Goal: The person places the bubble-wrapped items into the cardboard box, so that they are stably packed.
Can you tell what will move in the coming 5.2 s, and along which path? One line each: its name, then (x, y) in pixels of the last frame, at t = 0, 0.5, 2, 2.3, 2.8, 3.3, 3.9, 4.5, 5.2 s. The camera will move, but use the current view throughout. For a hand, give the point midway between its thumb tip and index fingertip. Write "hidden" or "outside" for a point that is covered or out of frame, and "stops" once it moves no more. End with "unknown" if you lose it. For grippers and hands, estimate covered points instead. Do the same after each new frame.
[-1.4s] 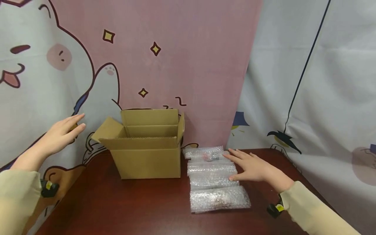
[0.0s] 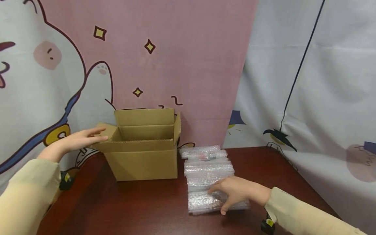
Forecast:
bubble-wrapped brownish item: (217, 200) (218, 199) (221, 179) (220, 170) (214, 160) (200, 147) (176, 136) (155, 132) (144, 130)
left hand: (110, 133) (109, 145) (110, 151) (111, 151) unknown
right hand: (219, 205) (216, 203) (218, 180) (216, 170) (209, 157) (196, 146) (173, 135) (153, 130) (142, 128)

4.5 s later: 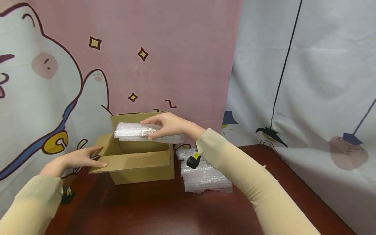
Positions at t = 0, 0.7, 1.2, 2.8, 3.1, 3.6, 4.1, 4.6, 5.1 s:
bubble-wrapped brownish item: (150, 133) (139, 131) (138, 136) (139, 145) (139, 146) (139, 148) (140, 150) hidden hidden
right hand: (147, 132) (137, 130) (135, 134) (137, 144) (138, 145) (138, 147) (139, 148) (139, 148) (143, 141)

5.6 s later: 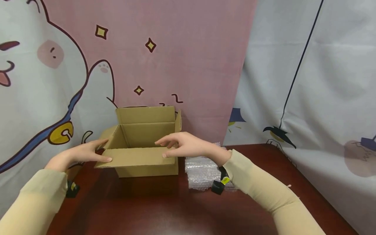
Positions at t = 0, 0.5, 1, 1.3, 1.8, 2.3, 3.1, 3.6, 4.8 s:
thick bubble-wrapped bundle: (210, 179) (210, 179) (210, 179) (210, 179) (210, 179) (211, 179) (212, 180) (211, 178) (210, 160)
right hand: (163, 151) (190, 173) (210, 175) (210, 177) (209, 179) (208, 179) (208, 179) (207, 178) (204, 159)

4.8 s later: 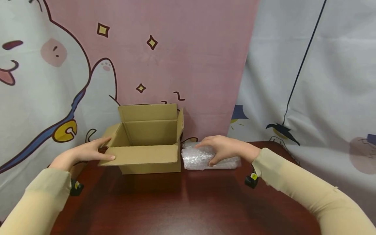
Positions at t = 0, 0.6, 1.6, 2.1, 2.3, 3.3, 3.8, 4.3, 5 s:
thick bubble-wrapped bundle: (211, 158) (211, 146) (193, 126) (172, 119) (164, 118) (151, 120) (148, 122) (150, 125) (151, 127)
right hand: (206, 157) (205, 145) (187, 123) (166, 117) (159, 116) (147, 117) (145, 120) (147, 124) (148, 127)

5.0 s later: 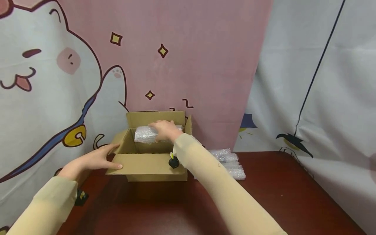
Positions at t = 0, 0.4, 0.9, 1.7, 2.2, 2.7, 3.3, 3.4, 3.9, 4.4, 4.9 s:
thick bubble-wrapped bundle: (159, 134) (159, 135) (158, 136) (165, 149) stops
right hand: (156, 133) (156, 135) (155, 136) (157, 135) (160, 131) (169, 124) (195, 118) (201, 119) (218, 134) (216, 155) (218, 166)

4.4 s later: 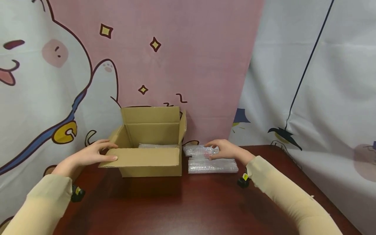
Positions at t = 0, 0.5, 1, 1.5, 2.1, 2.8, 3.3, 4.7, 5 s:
slim bubble-wrapped roll: (213, 166) (213, 166) (213, 166) (216, 165) (216, 166) (216, 164) (219, 157) (240, 116) (238, 112)
right hand: (210, 153) (212, 164) (211, 165) (211, 166) (211, 169) (210, 169) (211, 162) (226, 118) (223, 113)

